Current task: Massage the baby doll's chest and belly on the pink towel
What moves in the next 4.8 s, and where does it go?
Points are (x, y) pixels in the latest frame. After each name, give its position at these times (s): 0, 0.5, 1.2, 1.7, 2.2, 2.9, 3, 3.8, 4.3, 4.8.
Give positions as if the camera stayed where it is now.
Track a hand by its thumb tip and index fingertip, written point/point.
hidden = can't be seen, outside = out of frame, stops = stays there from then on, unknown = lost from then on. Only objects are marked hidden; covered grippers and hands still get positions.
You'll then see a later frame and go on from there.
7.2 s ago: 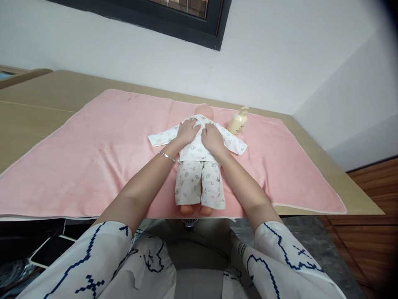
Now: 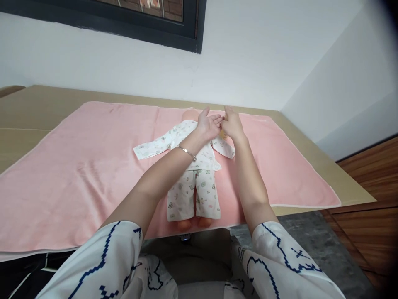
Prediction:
left hand: (208, 106)/(220, 111) (180, 106)/(201, 109) (194, 129)/(191, 101) (180, 127)/(187, 99) (190, 130)/(191, 110) (179, 123)/(185, 100) (194, 133)/(205, 114) (171, 112)/(180, 115) (178, 126)/(184, 126) (178, 128)/(184, 129)
right hand: (222, 119)/(221, 106) (183, 123)/(180, 106) (182, 122)/(184, 96) (184, 121)/(184, 93) (185, 114)/(177, 93) (174, 126)/(166, 92) (195, 112)/(188, 86) (174, 137)/(172, 130) (188, 138)/(185, 131) (186, 137)/(186, 128)

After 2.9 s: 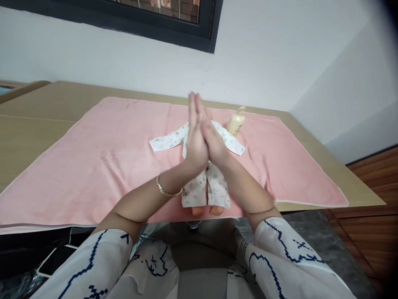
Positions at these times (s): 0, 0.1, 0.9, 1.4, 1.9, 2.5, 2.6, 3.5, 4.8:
left hand: (203, 115)/(208, 95) (214, 125)/(224, 109) (187, 108)/(194, 111) (192, 121)/(196, 122) (191, 123)/(196, 124) (192, 124)/(197, 126) (193, 125)/(198, 125) (204, 134)/(201, 129) (201, 131)/(199, 128)
right hand: (202, 116)/(193, 88) (219, 106)/(211, 83) (190, 131)/(186, 125) (200, 133)/(197, 127) (198, 132)/(198, 124) (199, 131)/(200, 122) (206, 126)/(209, 122) (207, 127)/(211, 125) (205, 128)/(206, 127)

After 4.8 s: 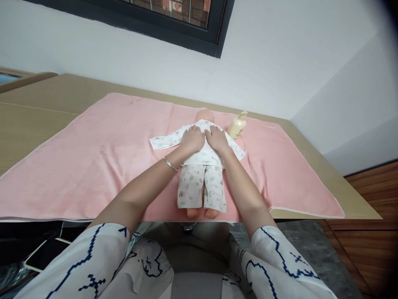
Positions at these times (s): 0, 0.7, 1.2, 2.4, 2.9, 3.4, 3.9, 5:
left hand: (203, 133)/(200, 130) (203, 131)/(200, 124) (202, 133)/(204, 131) (204, 132)/(199, 132) (202, 132)/(197, 125) stops
right hand: (207, 130)/(208, 129) (205, 130)/(208, 126) (205, 131)/(208, 126) (211, 127)/(209, 130) (208, 129)/(207, 133) (205, 130)/(206, 128) (207, 129)/(208, 125) (202, 131)/(201, 136)

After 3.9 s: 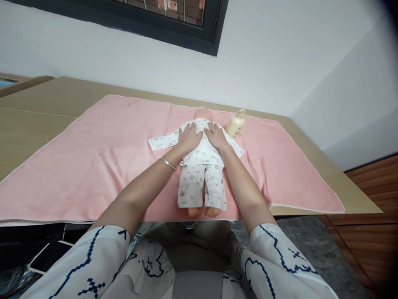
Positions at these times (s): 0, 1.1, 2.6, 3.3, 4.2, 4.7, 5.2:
right hand: (205, 128)/(206, 123) (200, 130)/(200, 135) (205, 128)/(201, 126) (204, 131)/(204, 124) (204, 132)/(201, 135) (204, 131)/(202, 133) (208, 128)/(206, 118)

